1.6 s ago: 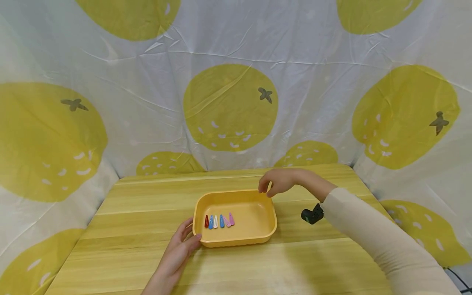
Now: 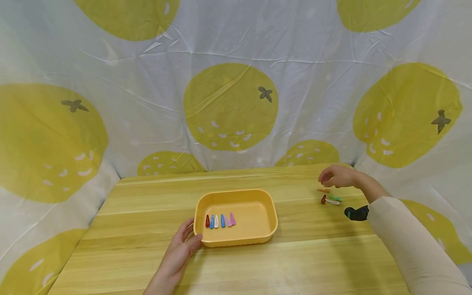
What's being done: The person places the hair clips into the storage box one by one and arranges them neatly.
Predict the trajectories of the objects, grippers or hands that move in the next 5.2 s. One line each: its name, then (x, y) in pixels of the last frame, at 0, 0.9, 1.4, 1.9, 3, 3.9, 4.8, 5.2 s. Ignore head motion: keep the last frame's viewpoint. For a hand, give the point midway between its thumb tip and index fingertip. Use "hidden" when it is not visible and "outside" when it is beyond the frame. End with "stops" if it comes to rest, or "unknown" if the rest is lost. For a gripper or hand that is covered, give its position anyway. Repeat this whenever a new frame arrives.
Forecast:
green hair clip: (335, 197) (335, 197) (333, 196) (335, 192) (306, 188) (272, 191) (245, 211) (240, 216)
right hand: (317, 184) (330, 197) (331, 197) (328, 187) (300, 182) (266, 186) (239, 205) (234, 210)

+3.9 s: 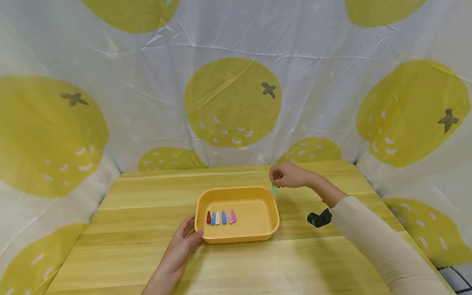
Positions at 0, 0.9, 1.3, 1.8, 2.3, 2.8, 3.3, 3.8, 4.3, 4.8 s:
green hair clip: (274, 189) (247, 209) (241, 214) (239, 218) stops
right hand: (268, 184) (240, 202) (235, 208) (234, 211) (232, 211) (234, 212) (240, 206) (251, 196) (266, 190) (286, 182)

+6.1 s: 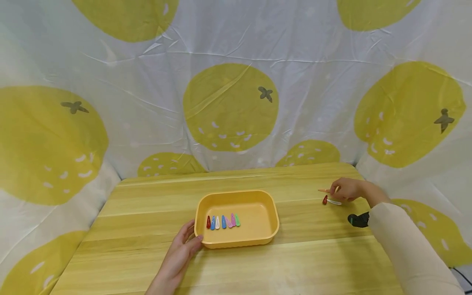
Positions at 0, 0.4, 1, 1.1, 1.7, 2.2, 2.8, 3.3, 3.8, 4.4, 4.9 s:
white hair clip: (334, 202) (332, 201) (332, 200) (332, 199) (332, 194) (318, 191) (304, 191) (288, 191) (273, 193) (251, 206) (243, 215)
right hand: (327, 198) (331, 203) (329, 203) (330, 202) (324, 192) (309, 186) (296, 187) (283, 185) (267, 188) (246, 200) (237, 209)

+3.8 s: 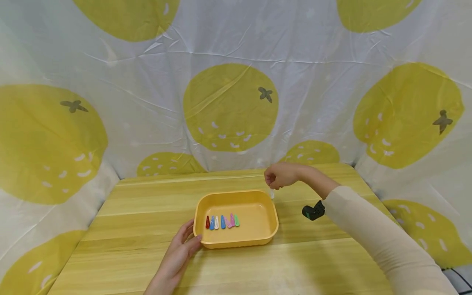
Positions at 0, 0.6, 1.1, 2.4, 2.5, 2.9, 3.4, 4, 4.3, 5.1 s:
white hair clip: (272, 193) (251, 206) (242, 215) (242, 221) stops
right hand: (267, 188) (245, 200) (237, 209) (236, 216) (236, 216) (237, 216) (241, 211) (252, 199) (257, 194) (287, 182)

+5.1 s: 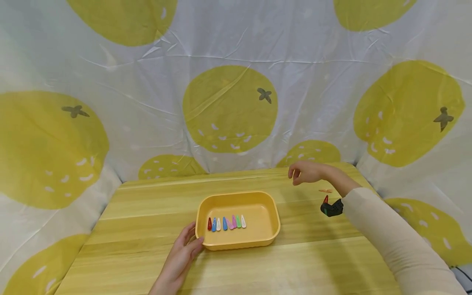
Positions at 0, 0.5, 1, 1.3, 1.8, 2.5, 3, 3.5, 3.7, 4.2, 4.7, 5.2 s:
orange hair clip: (326, 191) (326, 191) (326, 191) (323, 191) (323, 190) (317, 188) (306, 187) (292, 189) (286, 191) (274, 194) (262, 198) (251, 209)
right hand: (288, 182) (306, 182) (318, 191) (320, 192) (320, 188) (310, 185) (298, 182) (285, 184) (280, 185) (268, 188) (256, 194) (246, 203)

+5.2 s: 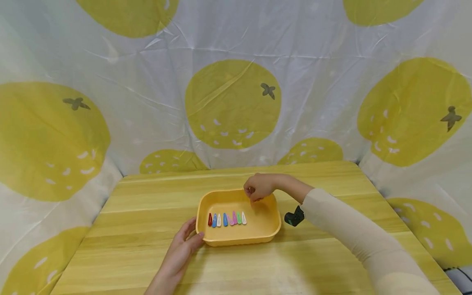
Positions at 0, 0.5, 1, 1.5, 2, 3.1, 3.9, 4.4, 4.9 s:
orange hair clip: (253, 206) (249, 215) stops
right hand: (247, 200) (243, 210) (242, 213) (242, 213) (245, 209) (276, 181) (302, 179) (313, 184) (322, 194)

